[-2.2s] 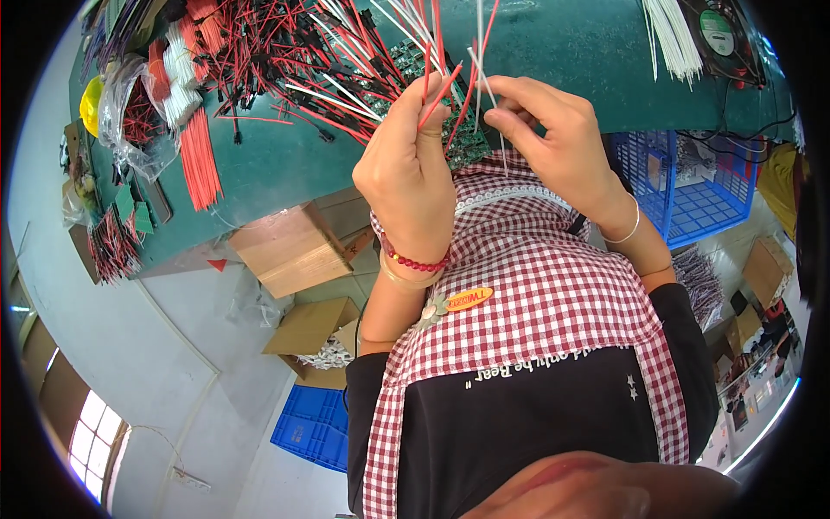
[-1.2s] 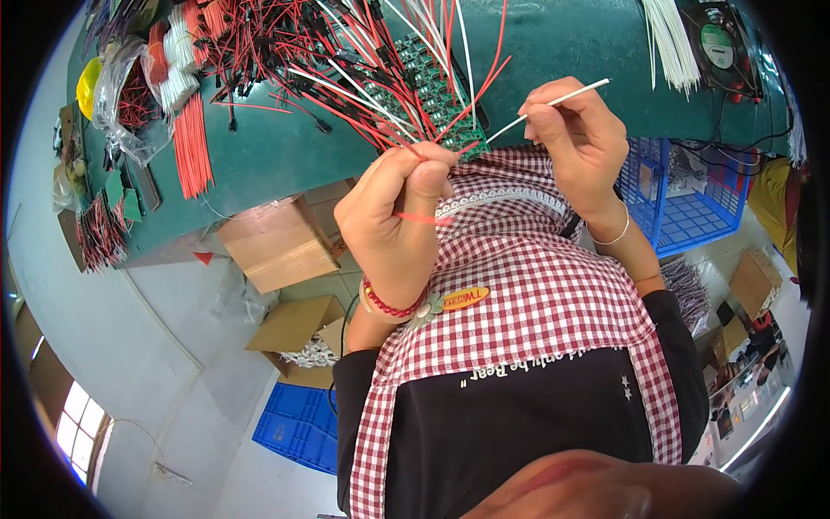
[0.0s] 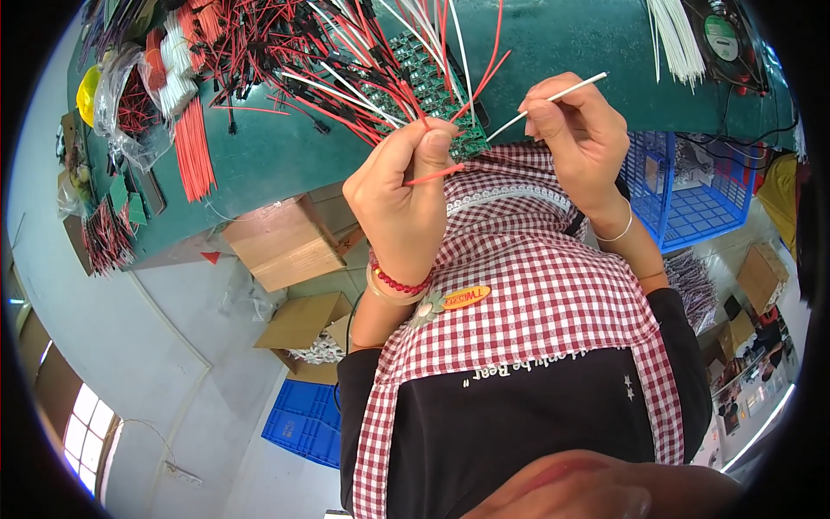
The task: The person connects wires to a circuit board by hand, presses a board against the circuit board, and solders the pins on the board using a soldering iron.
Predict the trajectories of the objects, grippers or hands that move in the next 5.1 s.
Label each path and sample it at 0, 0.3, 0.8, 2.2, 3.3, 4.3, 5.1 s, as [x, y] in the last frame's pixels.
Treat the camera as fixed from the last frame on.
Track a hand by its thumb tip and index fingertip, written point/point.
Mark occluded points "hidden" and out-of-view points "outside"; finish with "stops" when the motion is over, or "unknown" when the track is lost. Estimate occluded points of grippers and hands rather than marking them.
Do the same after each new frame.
single white wire: [546, 101] [545, 101] [536, 102] [507, 57] stops
single red wire: [436, 175] [437, 171] [423, 124] [452, 174] [435, 85] hidden hidden
left hand: [440, 129]/[437, 126] [438, 127]/[431, 125] [450, 136]/[403, 89] [449, 141]/[439, 136] [442, 115]/[423, 83] [179, 140]/[177, 141] [356, 101]/[345, 95]
right hand: [534, 104]/[532, 98] [533, 103]/[532, 98] [518, 106]/[524, 100] [503, 94]/[504, 85] [694, 26]/outside outside outside

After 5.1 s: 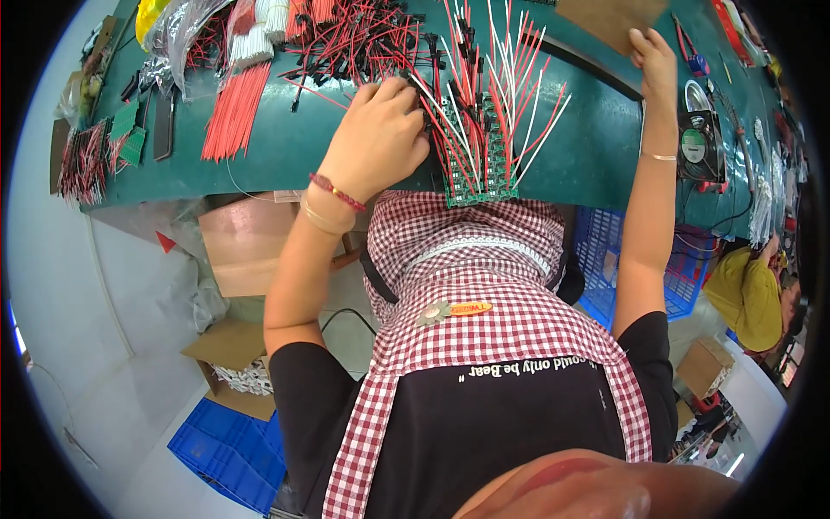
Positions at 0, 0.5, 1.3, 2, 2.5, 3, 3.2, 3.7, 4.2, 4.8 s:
brown rectangular pressing board: [612, 18] [607, 137] [500, 143] [486, 146] [478, 151] [475, 152] [473, 153] [472, 151] [475, 119] [502, 17]
black perforated fixture: hidden [440, 146] [440, 146] [422, 150] hidden hidden hidden hidden hidden [483, 74]
left hand: [421, 132]/[412, 124] [419, 124]/[403, 118] [467, 187]/[441, 178] [448, 149]/[443, 143] [441, 150]/[439, 154] [436, 157]/[423, 156] [434, 154]/[424, 135] [434, 150]/[423, 124] [437, 117]/[433, 96] [457, 14]/outside
right hand: [631, 29]/[632, 35] [613, 158]/[603, 145] [538, 167]/[521, 149] [524, 155]/[512, 149] [513, 150]/[508, 146] [508, 152]/[519, 139] [506, 154]/[523, 136] [499, 146]/[510, 128] [502, 112]/[504, 94] [538, 15]/outside

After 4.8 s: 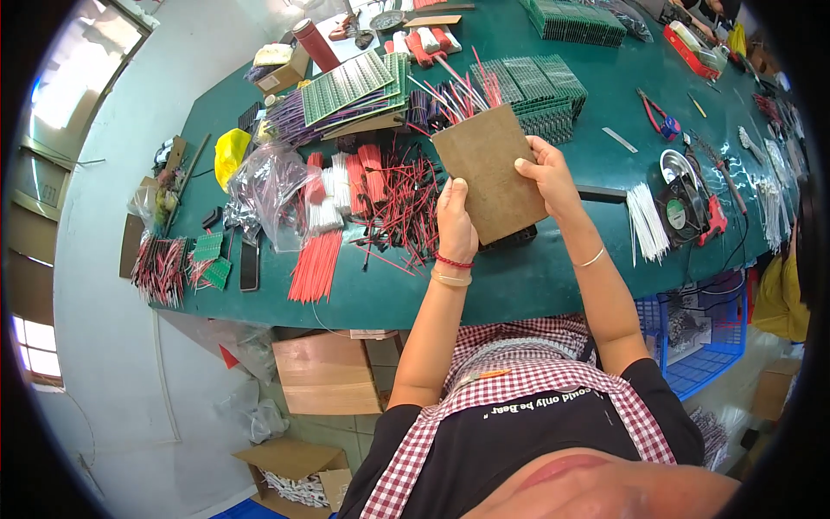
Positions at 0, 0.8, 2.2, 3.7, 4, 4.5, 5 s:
brown rectangular pressing board: [492, 173] [499, 226] [474, 286] stops
green circuit board without wires: hidden hidden [486, 168] [567, 150] hidden hidden hidden
left hand: [462, 180]/[460, 161] [473, 255]/[468, 215] [527, 295]/[531, 268] [535, 302]/[536, 280] [536, 304]/[538, 283] [536, 310]/[539, 287] [532, 316]/[539, 291]
right hand: [514, 163]/[508, 146] [513, 226]/[516, 196] [511, 183]/[519, 185] [570, 121]/[574, 116] [556, 115]/[566, 107] [544, 263]/[534, 244] [544, 275]/[534, 249]

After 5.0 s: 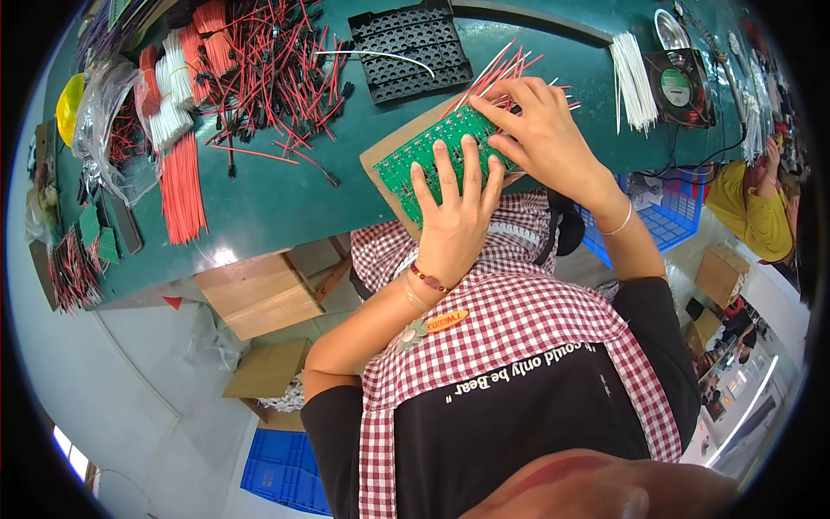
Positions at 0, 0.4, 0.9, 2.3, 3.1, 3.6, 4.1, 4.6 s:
green circuit board with red and white wires: [444, 161] [445, 161] [443, 162] [450, 160] [442, 157] [439, 144] [443, 153] [441, 156]
gray and red soldering iron: hidden hidden hidden hidden [736, 111] [489, 88] [487, 92] [486, 100]
dark flat metal bar: [529, 18] [524, 16] [514, 16] [532, 79] stops
thin solder wire: [200, 275] [200, 275] [200, 275] [200, 275] [200, 275] [200, 275] [212, 222] [230, 167]
left hand: [481, 194]/[489, 160] [484, 194]/[489, 163] [483, 194]/[488, 164] [475, 200]/[490, 164] [468, 194]/[487, 156] [464, 190]/[468, 163] [191, 97]/[193, 93] [346, 203]/[350, 204]
right hand: [496, 139]/[479, 102] [530, 21]/[534, 3] [525, 9]/outside [744, 163]/[745, 155] [749, 120]/[741, 111] [482, 151]/[481, 132] [485, 151]/[476, 135] [487, 153]/[473, 138]

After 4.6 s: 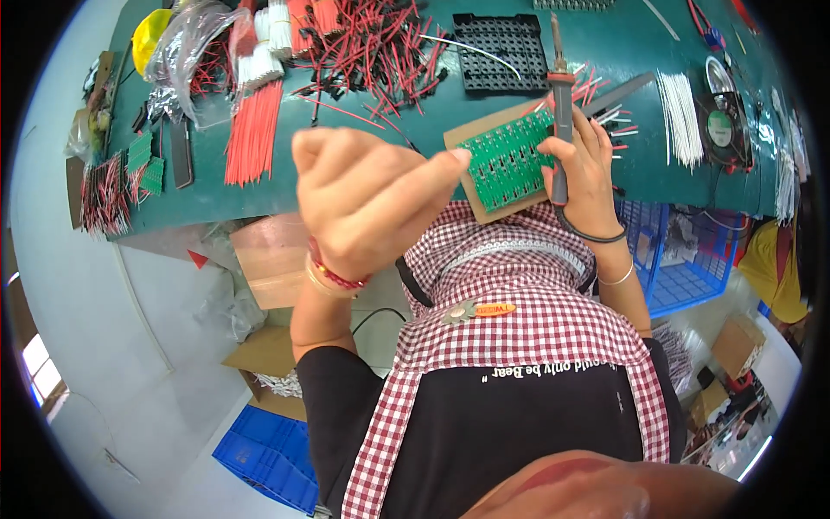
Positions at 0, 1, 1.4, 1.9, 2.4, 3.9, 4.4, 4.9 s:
gray and red soldering iron: [563, 114] [572, 156] [570, 197] [561, 199] [552, 206] [572, 198] [571, 195] [578, 191]
thin solder wire: [318, 117] [351, 189] [328, 189] [334, 189] [336, 186] [349, 167] [363, 158] [373, 152]
left hand: [441, 159]/[451, 154] [453, 218]/[450, 225] [414, 189]/[414, 200] [416, 195]/[414, 202] [419, 190]/[417, 201] [443, 177]/[439, 186] [462, 169]/[455, 177] [472, 162]/[465, 171]
right hand: [555, 164]/[548, 144] [541, 221]/[562, 212] [570, 230]/[574, 197] [559, 207]/[562, 182] [546, 214]/[551, 186] [572, 205]/[573, 179] [570, 201]/[571, 177] [579, 195]/[582, 175]

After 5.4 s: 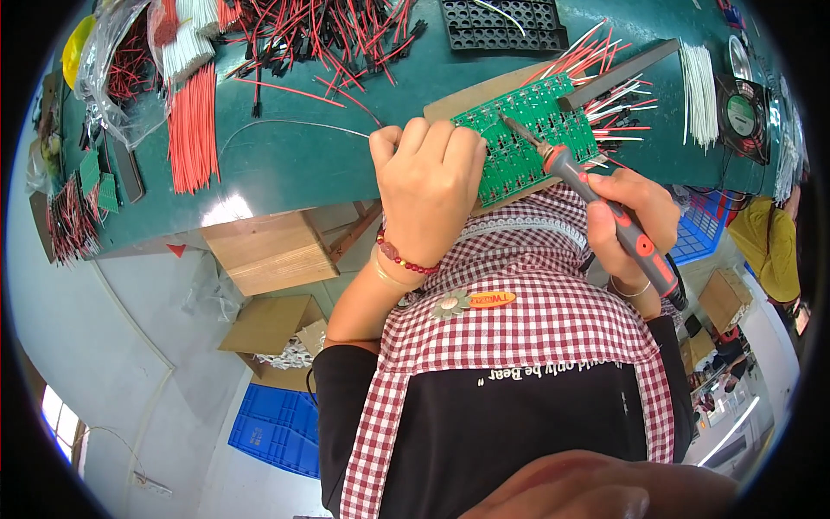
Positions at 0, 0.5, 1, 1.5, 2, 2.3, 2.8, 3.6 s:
gray and red soldering iron: [591, 197] [600, 180] [611, 190] [609, 178] [606, 178] [619, 185] [617, 174] [623, 189]
thin solder wire: [344, 128] [353, 118] [362, 119] [362, 111] [364, 109] [365, 107] [367, 103] [367, 113]
left hand: [471, 139]/[467, 150] [488, 128]/[477, 133] [494, 130]/[491, 129] [498, 119]/[492, 118] [500, 121]/[495, 119] [501, 115]/[498, 113] [511, 112]/[504, 104] [520, 122]/[511, 112]
right hand: [592, 200]/[597, 178] [600, 185]/[608, 161] [610, 201]/[619, 179] [610, 185]/[617, 162] [608, 191]/[614, 165] [619, 197]/[628, 175] [618, 184]/[624, 160] [620, 200]/[633, 179]

